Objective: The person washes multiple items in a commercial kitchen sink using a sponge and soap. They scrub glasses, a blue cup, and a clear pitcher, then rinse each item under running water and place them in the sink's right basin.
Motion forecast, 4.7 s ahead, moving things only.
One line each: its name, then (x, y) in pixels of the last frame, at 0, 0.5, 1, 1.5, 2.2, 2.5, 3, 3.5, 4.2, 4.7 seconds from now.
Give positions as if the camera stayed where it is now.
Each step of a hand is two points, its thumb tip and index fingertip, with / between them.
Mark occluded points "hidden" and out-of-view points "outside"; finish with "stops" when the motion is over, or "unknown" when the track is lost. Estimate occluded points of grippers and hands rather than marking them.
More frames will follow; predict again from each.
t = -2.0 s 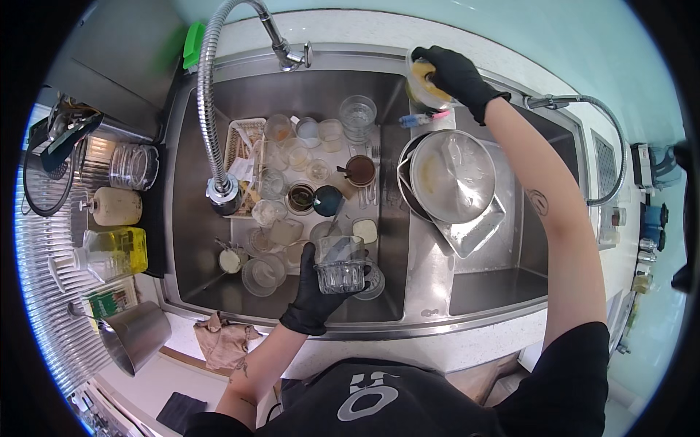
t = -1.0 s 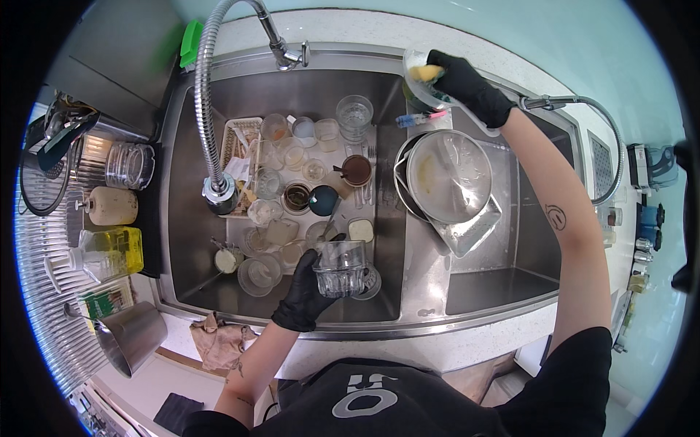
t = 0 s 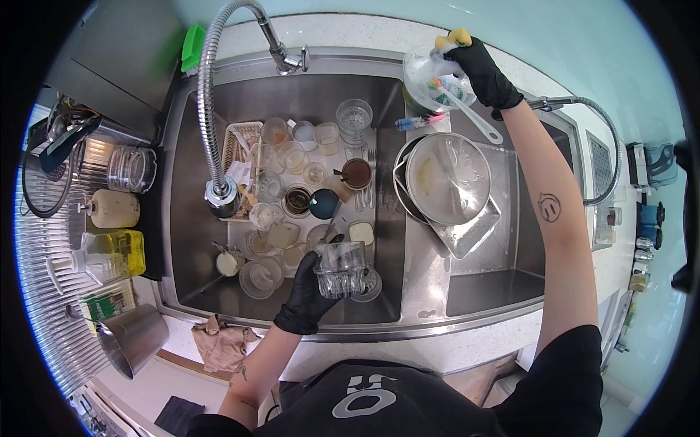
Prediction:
yellow and green sponge: (452, 42) (444, 38) (438, 75) (417, 54) (442, 42) (444, 38) (441, 48) (358, 254) (381, 247) (413, 246)
clear faceted glass: (341, 270) (338, 268) (339, 269) (341, 269) (340, 270) (341, 269) (334, 261) (347, 237) (360, 250) (356, 245)
left hand: (312, 251)/(343, 240) (311, 251)/(341, 242) (314, 252)/(342, 241) (312, 250)/(340, 240) (311, 251)/(339, 241) (314, 251)/(341, 240) (303, 245)/(341, 237) (320, 221)/(346, 216) (347, 240)/(350, 217) (335, 222)/(348, 220)
right hand: (442, 51)/(440, 44) (430, 47)/(431, 44) (448, 84)/(441, 76) (422, 61)/(415, 52) (435, 54)/(433, 49) (433, 45)/(432, 44) (432, 55)/(432, 50) (356, 272)/(349, 254) (367, 271)/(362, 252) (404, 266)/(412, 240)

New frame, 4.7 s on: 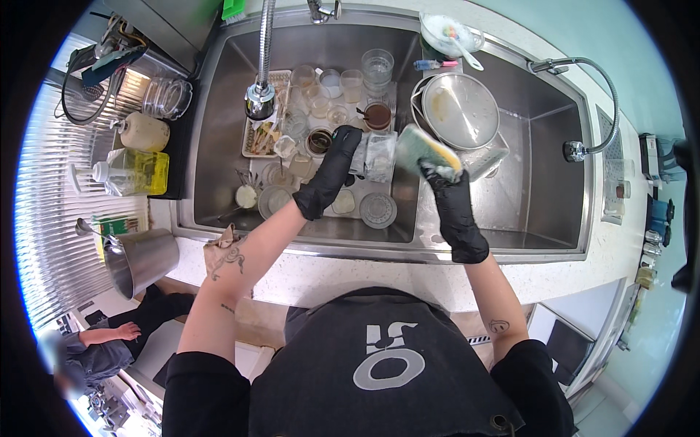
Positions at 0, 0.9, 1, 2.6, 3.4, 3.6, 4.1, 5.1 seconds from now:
yellow and green sponge: (428, 152) (438, 148) (439, 149) (494, 190) (389, 204) (402, 180) (398, 191) (391, 196)
clear faceted glass: (375, 156) (411, 171) (414, 168) hidden hidden hidden hidden hidden
clear faceted glass: (377, 210) (377, 210) (377, 210) (372, 184) (381, 187) (379, 185) (387, 172) (393, 179)
left hand: (358, 131)/(369, 136) (399, 136)/(410, 156) (398, 132)/(406, 146) (348, 168)/(382, 172) (369, 167)/(378, 165) (375, 173)/(375, 157) (379, 150)/(387, 157) (405, 191)/(424, 182)
right hand: (420, 169)/(427, 149) (426, 160)/(428, 142) (427, 157)/(426, 142) (495, 193)/(492, 189) (375, 208)/(369, 190) (391, 181)/(378, 173) (382, 195)/(381, 175) (409, 210)/(386, 190)

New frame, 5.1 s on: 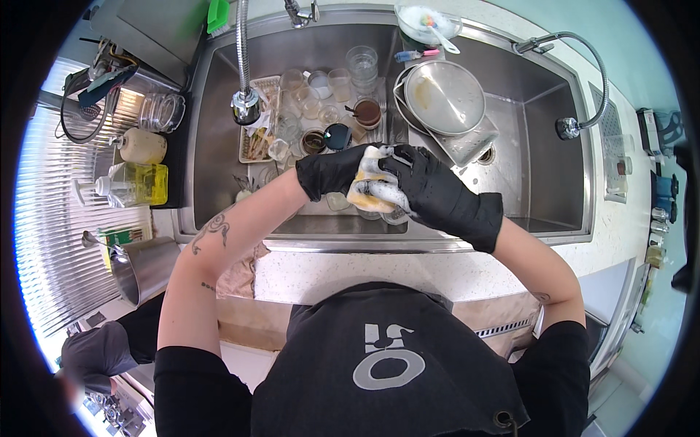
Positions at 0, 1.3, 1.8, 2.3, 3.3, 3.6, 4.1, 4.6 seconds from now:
yellow and green sponge: (374, 186) (476, 187) (457, 192) (505, 175) (374, 182) (380, 180) (434, 138) (382, 184)
clear faceted glass: (377, 169) (463, 202) (461, 201) (458, 199) (458, 199) (458, 199) hidden hidden
clear faceted glass: (373, 209) (373, 209) (372, 193) (358, 186) (381, 163) (380, 160) (376, 163) (382, 178)
left hand: (388, 180)/(408, 170) (365, 219)/(391, 199) (369, 201)/(362, 160) (334, 167)/(371, 175) (362, 145)/(373, 152) (365, 135)/(378, 151) (355, 134)/(369, 142) (383, 197)/(412, 177)
right hand: (394, 199)/(368, 180) (474, 186)/(477, 193) (453, 193)/(457, 194) (498, 177)/(503, 168) (369, 195)/(367, 172) (372, 191)/(371, 167) (442, 154)/(434, 141) (396, 210)/(374, 176)

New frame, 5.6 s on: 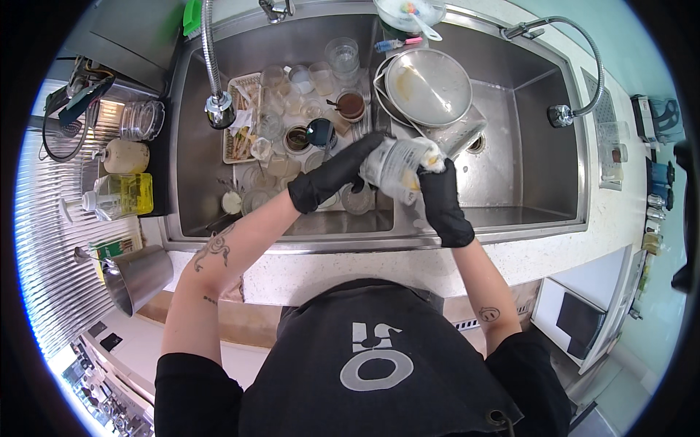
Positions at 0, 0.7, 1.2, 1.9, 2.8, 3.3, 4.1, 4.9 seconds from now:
yellow and green sponge: (424, 162) (497, 190) (455, 183) (488, 173) (379, 172) (379, 179) (367, 164) (405, 140)
clear faceted glass: (393, 168) (475, 190) (451, 197) (446, 192) (446, 192) (446, 192) hidden hidden
clear faceted glass: (357, 198) (357, 198) (361, 196) (338, 185) (360, 191) (364, 170) (365, 190) (379, 171)
left hand: (380, 142)/(392, 150) (352, 217)/(371, 192) (353, 214)/(376, 185) (310, 173)/(349, 174) (345, 167)/(351, 155) (348, 148)/(362, 142) (371, 163)/(386, 155) (372, 134)/(384, 153)
right hand: (412, 161)/(414, 149) (488, 187)/(490, 184) (454, 185)/(455, 186) (497, 168)/(492, 160) (365, 184)/(359, 172) (368, 200)/(366, 176) (395, 185)/(375, 153) (402, 149)/(394, 135)

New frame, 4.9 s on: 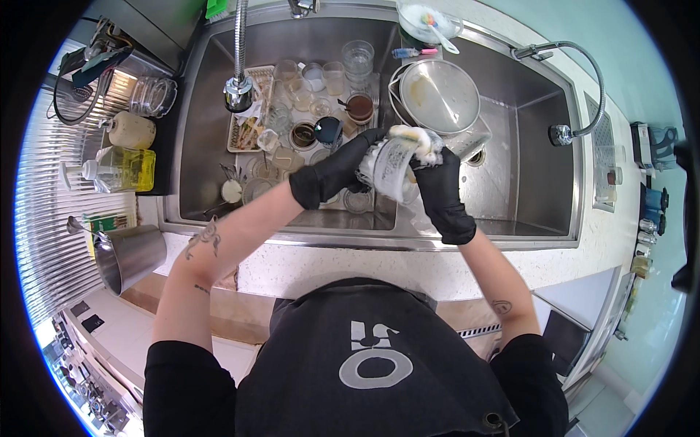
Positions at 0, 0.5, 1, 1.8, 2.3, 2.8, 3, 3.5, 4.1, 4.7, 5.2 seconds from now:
yellow and green sponge: (416, 142) (412, 155) (470, 202) (460, 196) (500, 185) (381, 141) (358, 190) (372, 183) (426, 162) (381, 194) (431, 190)
clear faceted glass: (388, 169) (385, 177) (447, 192) (450, 196) stops
clear faceted glass: (357, 57) (357, 57) (357, 57) (358, 53) (331, 56) (355, 165) (357, 176) (372, 161) (375, 158) (385, 181) (432, 172)
left hand: (384, 134)/(392, 154) (378, 148)/(387, 158) (361, 151)/(359, 129) (368, 67)/(345, 42) (329, 61)/(318, 51) (337, 148)/(363, 153) (346, 153)/(361, 163) (354, 139)/(367, 150) (360, 127)/(373, 149) (383, 212)/(405, 202) (425, 152)/(418, 135)
right hand: (412, 150)/(405, 137) (406, 160)/(407, 147) (464, 191)/(466, 185) (463, 200)/(462, 200) (506, 189)/(503, 179) (382, 146)/(380, 143) (354, 208)/(348, 191) (363, 197)/(364, 170) (412, 171)/(419, 155) (407, 198)/(392, 170) (436, 164)/(425, 154)

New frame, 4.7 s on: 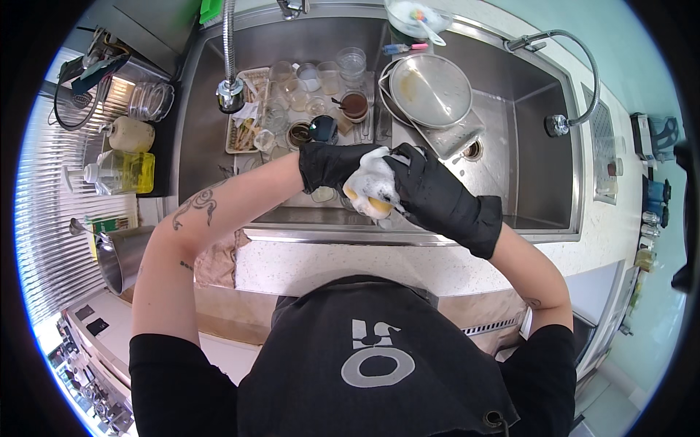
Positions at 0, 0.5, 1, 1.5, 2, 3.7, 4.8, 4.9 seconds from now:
yellow and green sponge: (372, 188) (426, 185) (523, 191) (462, 189) (485, 171) (369, 162) (368, 182) (370, 182)
clear faceted glass: (375, 175) (425, 166) (504, 191) (456, 194) (457, 197) hidden hidden hidden
clear faceted glass: hidden hidden (355, 195) (352, 195) (350, 194) (359, 144) hidden hidden
left hand: (375, 206)/(398, 197) (415, 146)/(409, 129) (349, 203)/(360, 177) (342, 217)/(356, 204) (349, 208)/(359, 162) (332, 136)/(344, 125) (386, 154)/(407, 169) (378, 160)/(396, 162)
right hand: (398, 191)/(381, 164) (430, 159)/(419, 150) (519, 189)/(516, 181) (463, 190)/(462, 189) (481, 177)/(481, 174) (365, 178)/(368, 152) (393, 182)/(379, 159) (393, 176)/(382, 151)

